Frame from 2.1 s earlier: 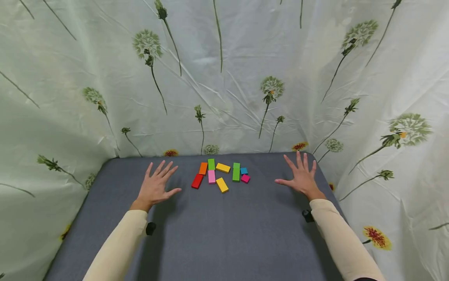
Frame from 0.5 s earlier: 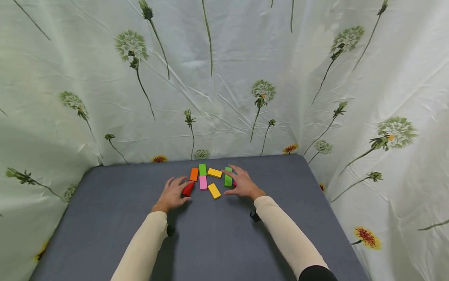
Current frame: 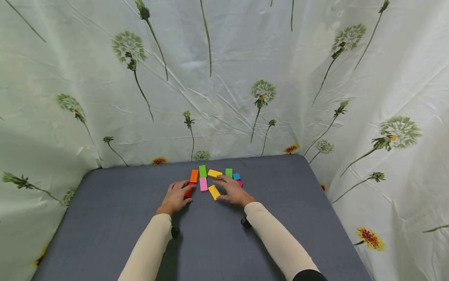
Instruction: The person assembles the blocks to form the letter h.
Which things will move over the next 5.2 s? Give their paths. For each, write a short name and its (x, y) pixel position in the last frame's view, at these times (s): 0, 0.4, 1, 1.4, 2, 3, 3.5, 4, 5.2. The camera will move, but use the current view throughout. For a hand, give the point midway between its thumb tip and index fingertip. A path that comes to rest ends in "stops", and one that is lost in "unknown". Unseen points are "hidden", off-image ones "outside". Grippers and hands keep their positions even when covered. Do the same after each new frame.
red rectangular block: (189, 191) (189, 191) (189, 190) (188, 191) (189, 194) (188, 225) (187, 230) (186, 235) (185, 236)
left hand: (191, 194) (191, 193) (190, 193) (189, 193) (189, 198) (188, 227) (188, 233) (188, 239) (184, 235)

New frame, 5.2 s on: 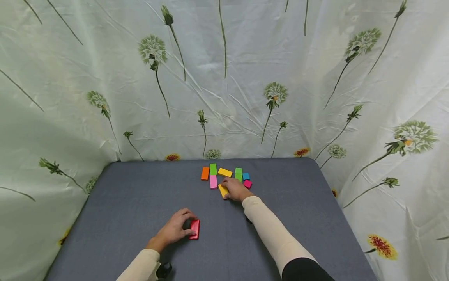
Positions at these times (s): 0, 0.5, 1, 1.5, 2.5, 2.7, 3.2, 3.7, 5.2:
yellow rectangular block: (223, 191) (223, 191) (223, 191) (223, 190) (210, 199) (205, 201) (197, 207) stops
right hand: (219, 193) (219, 192) (221, 192) (221, 191) (208, 200) (202, 203) (194, 209) (193, 210) (207, 187)

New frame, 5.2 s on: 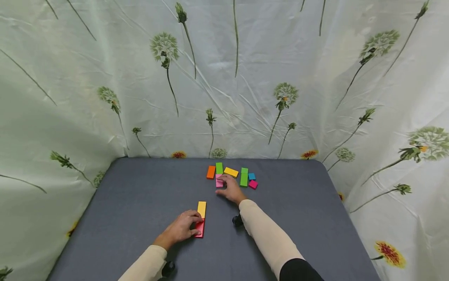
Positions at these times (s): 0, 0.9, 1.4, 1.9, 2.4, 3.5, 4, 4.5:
light pink rectangular block: (219, 181) (218, 183) (218, 183) (218, 183) (210, 188) (203, 195) stops
right hand: (214, 187) (215, 184) (216, 184) (216, 185) (208, 191) (200, 195) (200, 194) (201, 192)

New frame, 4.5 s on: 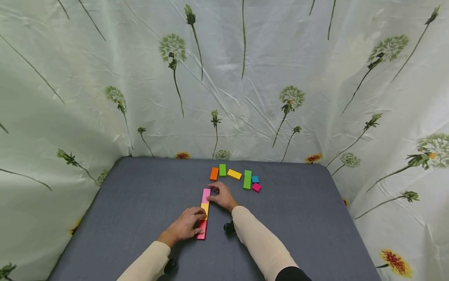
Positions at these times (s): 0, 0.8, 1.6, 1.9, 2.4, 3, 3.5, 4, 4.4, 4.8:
orange rectangular block: (214, 173) (214, 173) (213, 175) (208, 177) (207, 181) stops
right hand: (205, 193) (211, 175) (211, 176) (207, 178) (206, 182) (206, 183) (205, 183) (216, 173) stops

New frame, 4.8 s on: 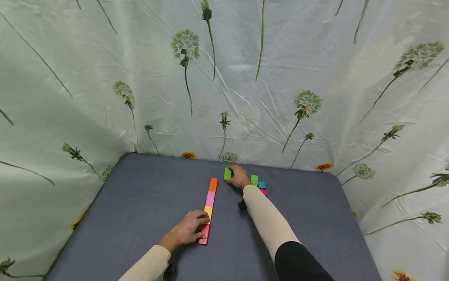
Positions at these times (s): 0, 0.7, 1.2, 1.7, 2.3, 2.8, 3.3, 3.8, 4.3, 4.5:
green rectangular block: (227, 174) (232, 186) (240, 204) (243, 220) (240, 236) stops
right hand: (225, 175) (229, 187) (236, 206) (238, 222) (236, 238) (236, 240) (236, 240) (245, 206) (251, 187) (251, 187)

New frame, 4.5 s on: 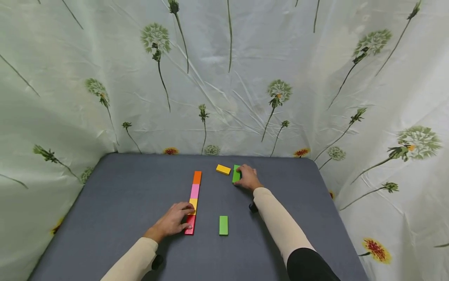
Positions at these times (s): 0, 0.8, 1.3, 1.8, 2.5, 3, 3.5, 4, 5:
green rectangular block: (236, 177) (235, 178) (233, 179) (228, 187) (225, 204) (224, 208) (224, 210) stops
right hand: (233, 178) (232, 179) (230, 180) (225, 189) (221, 206) (220, 209) (218, 214) (218, 222) (222, 191)

